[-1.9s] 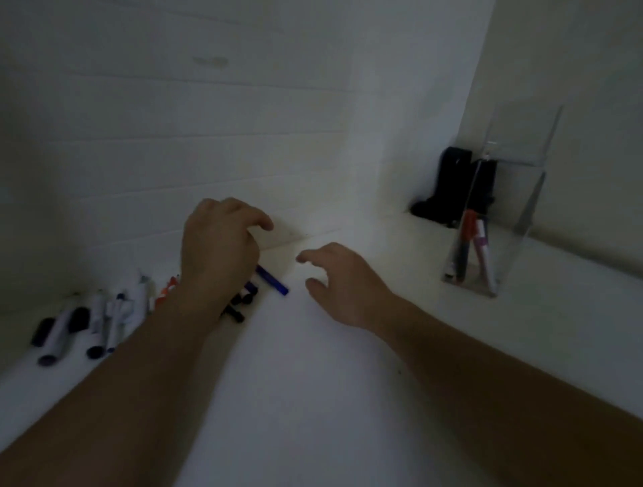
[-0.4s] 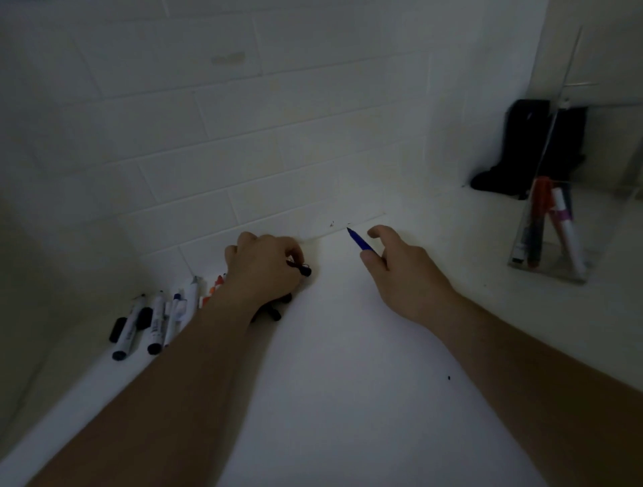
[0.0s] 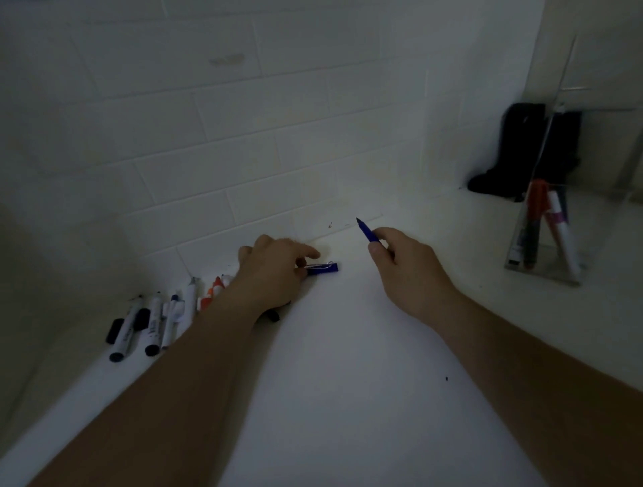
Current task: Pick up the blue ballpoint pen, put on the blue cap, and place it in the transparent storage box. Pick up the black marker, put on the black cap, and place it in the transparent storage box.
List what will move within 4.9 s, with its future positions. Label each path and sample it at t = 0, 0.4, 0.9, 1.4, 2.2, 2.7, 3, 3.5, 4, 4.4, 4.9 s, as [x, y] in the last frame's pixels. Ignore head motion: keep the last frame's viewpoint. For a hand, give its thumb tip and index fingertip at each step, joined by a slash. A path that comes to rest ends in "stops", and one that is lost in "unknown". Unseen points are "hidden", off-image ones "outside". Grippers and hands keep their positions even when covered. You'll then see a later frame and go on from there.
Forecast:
blue ballpoint pen: [372, 236] [372, 237] [361, 247] [353, 253] [367, 259] [548, 121] [601, 216] [539, 242] [526, 242] [513, 241] [513, 241]
blue pen cap: [321, 268] [303, 239] [317, 244] [319, 249] [347, 257] [561, 74] [546, 134] [529, 197] [518, 197] [509, 198] [509, 198]
black-labelled marker: hidden hidden hidden hidden [266, 278] [266, 278] [266, 278] [266, 278] [266, 278] [264, 276] [359, 271]
left hand: [309, 263]/[319, 254] [295, 244]/[309, 236] [307, 246]/[320, 243] [305, 248]/[319, 243] [349, 260]/[354, 250] [355, 262]/[382, 232] [430, 309]/[460, 309] [411, 303]/[436, 302] [353, 277]/[381, 283] [207, 247]/[239, 229] [256, 259]/[279, 258]
right hand: [375, 240]/[368, 239] [379, 244]/[369, 236] [365, 250]/[354, 242] [366, 251]/[355, 246] [356, 253]/[356, 246] [542, 118]/[552, 105] [603, 173]/[604, 111] [551, 214]/[523, 174] [456, 226]/[431, 195] [286, 289]/[272, 284] [363, 273]/[384, 281]

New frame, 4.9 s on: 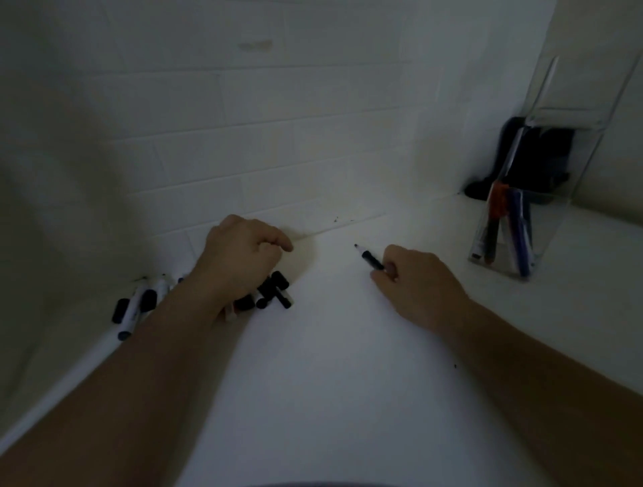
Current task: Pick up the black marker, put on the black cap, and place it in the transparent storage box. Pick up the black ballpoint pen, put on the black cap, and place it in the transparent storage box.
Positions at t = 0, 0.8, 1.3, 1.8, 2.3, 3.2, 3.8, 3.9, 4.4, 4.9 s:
black-labelled marker: [376, 263] [368, 239] [361, 251] [360, 254] [362, 259] [503, 156] [528, 239] stops
black marker cap: [279, 280] [310, 239] [313, 235] [318, 244] [326, 253] [501, 120] [531, 193] [532, 193] hidden hidden
black ballpoint pen: [277, 294] [277, 294] [277, 294] [277, 294] [277, 294] [277, 294] [277, 294] [277, 294] [277, 294] [308, 273]
left hand: [273, 246]/[294, 247] [315, 246]/[320, 234] [321, 243]/[321, 225] [327, 253]/[329, 236] [335, 262]/[340, 250] [378, 289]/[392, 264] [380, 302]/[400, 305] [381, 305]/[401, 307] [274, 223]/[291, 209] [241, 239]/[265, 230]
right hand: [374, 267]/[395, 275] [376, 249]/[367, 243] [367, 255]/[360, 250] [365, 260]/[361, 253] [361, 259]/[362, 268] [493, 151]/[494, 130] [565, 189]/[529, 174] [559, 192]/[527, 171] [352, 282]/[330, 265] [314, 278]/[336, 279]

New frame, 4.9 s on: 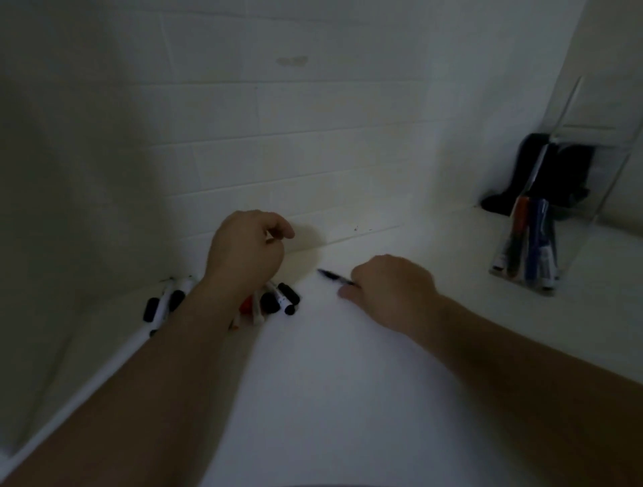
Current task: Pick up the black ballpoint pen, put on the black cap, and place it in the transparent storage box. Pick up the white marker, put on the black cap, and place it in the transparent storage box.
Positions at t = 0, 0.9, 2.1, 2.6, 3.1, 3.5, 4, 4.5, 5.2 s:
black ballpoint pen: [340, 278] [396, 271] [385, 269] [387, 270] [414, 262] [556, 168] [566, 247] hidden hidden
slim black pen cap: [289, 293] [325, 279] [349, 264] [359, 267] [389, 255] [571, 134] [565, 203] hidden hidden
white marker with black tip: [280, 298] [280, 298] [280, 298] [280, 298] [280, 298] [280, 298] [280, 298] [280, 298] [347, 271]
left hand: [269, 243]/[293, 235] [314, 279]/[339, 269] [352, 268]/[362, 254] [354, 278]/[365, 267] [373, 277]/[380, 248] [416, 312]/[440, 307] [419, 327]/[435, 309] [322, 236]/[331, 216] [269, 253]/[282, 251]
right hand: [338, 284]/[358, 286] [404, 278]/[411, 287] [382, 270]/[386, 272] [379, 272]/[381, 273] [396, 261]/[399, 257] [564, 157]/[573, 143] [579, 209]/[564, 186] [408, 274]/[386, 247] [349, 280]/[360, 281]

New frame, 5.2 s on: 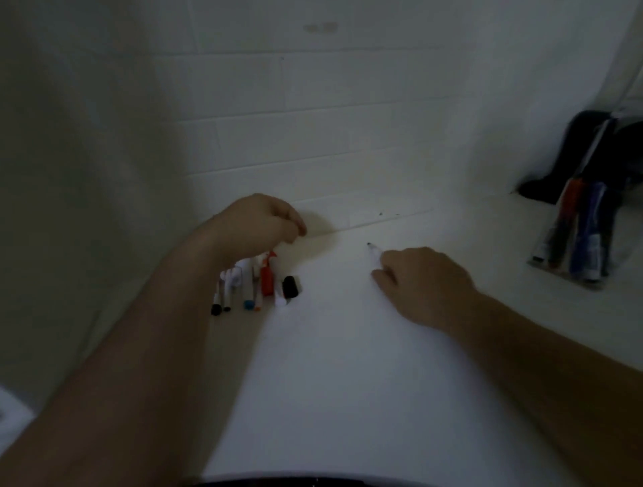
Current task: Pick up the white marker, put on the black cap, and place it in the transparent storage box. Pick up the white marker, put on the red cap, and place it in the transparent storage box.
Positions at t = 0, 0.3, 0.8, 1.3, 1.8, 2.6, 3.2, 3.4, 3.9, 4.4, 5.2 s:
white marker with black tip: [378, 253] [400, 250] [402, 238] [410, 222] [401, 251] [405, 251] [536, 150] outside [617, 235] [607, 239] [607, 239]
wide black marker cap: [290, 287] [310, 270] [342, 241] [343, 229] [358, 246] [378, 251] [561, 99] outside [623, 177] hidden hidden
white marker with red tip: [277, 281] [277, 281] [277, 281] [277, 281] [277, 281] [277, 281] [277, 281] [277, 281] [277, 281] [277, 281] [361, 257]
left hand: [293, 235]/[306, 233] [288, 298]/[311, 285] [343, 222]/[346, 232] [341, 233]/[356, 223] [359, 251]/[369, 246] [384, 254]/[376, 260] [425, 295]/[453, 270] [443, 305]/[480, 306] [431, 303]/[467, 307] [379, 252]/[400, 243] [282, 215]/[287, 217]
right hand: [374, 265]/[386, 267] [398, 259]/[421, 271] [393, 249]/[400, 228] [410, 232]/[405, 237] [390, 250]/[390, 257] [391, 247]/[394, 252] [544, 127]/[546, 117] outside outside/[618, 155] [439, 257]/[413, 233] [355, 267]/[373, 268]

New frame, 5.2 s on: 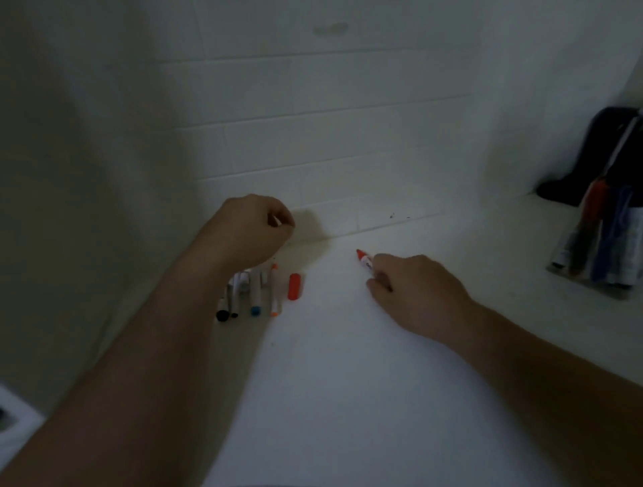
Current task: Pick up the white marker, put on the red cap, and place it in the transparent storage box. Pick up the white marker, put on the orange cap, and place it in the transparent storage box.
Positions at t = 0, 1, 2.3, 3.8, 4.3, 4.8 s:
white marker with red tip: [370, 264] [392, 244] [411, 238] [597, 258] [565, 256] [535, 254]
red marker cap: [294, 286] [336, 242] [392, 229] [607, 204] [533, 207] [533, 207]
transparent storage box: [612, 219] [612, 219] [612, 219] [609, 220] [544, 212] [545, 212]
left hand: [289, 222]/[294, 223] [340, 259]/[345, 246] [390, 264]/[376, 228] [429, 312]/[455, 300] [381, 261]/[400, 261] [227, 242]/[254, 232]
right hand: [364, 275]/[383, 276] [389, 245]/[390, 239] [406, 239]/[403, 227] [609, 217]/[629, 156] [532, 218]/[540, 165] [269, 293]/[266, 289]

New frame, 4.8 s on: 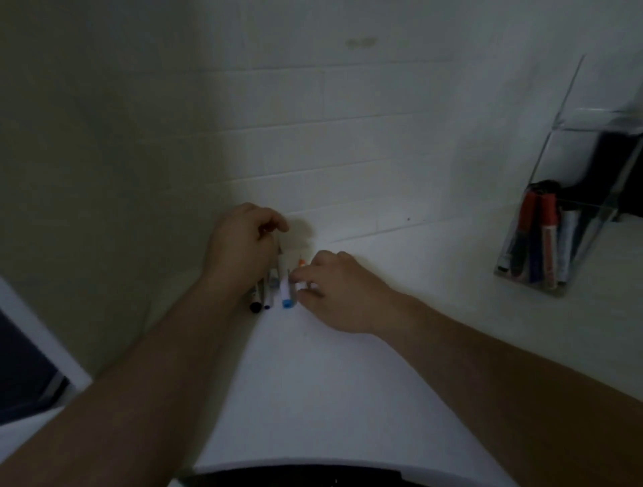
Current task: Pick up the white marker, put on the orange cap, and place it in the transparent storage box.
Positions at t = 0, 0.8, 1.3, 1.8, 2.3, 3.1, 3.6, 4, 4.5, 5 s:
thin white marker with orange band: [301, 276] [411, 257] [411, 252] [403, 249] [402, 249] [395, 262] [392, 265] [524, 183] hidden hidden
small white marker cap: hidden hidden hidden [347, 238] [360, 246] [366, 258] [376, 259] [525, 147] hidden hidden
left hand: [260, 239]/[285, 229] [301, 276]/[296, 266] [332, 256]/[348, 248] [338, 247]/[349, 235] [357, 250]/[368, 241] [365, 258]/[370, 256] [380, 262]/[379, 254] [398, 293]/[411, 276] [417, 316]/[434, 309] [420, 314]/[401, 320]
right hand: [300, 286]/[295, 284] [429, 272]/[414, 250] [428, 269]/[407, 249] [394, 248]/[395, 248] [396, 248]/[393, 249] [390, 256]/[386, 260] [387, 262]/[378, 258] [521, 157]/[517, 154] [568, 178]/[565, 172] [543, 208]/[523, 180]

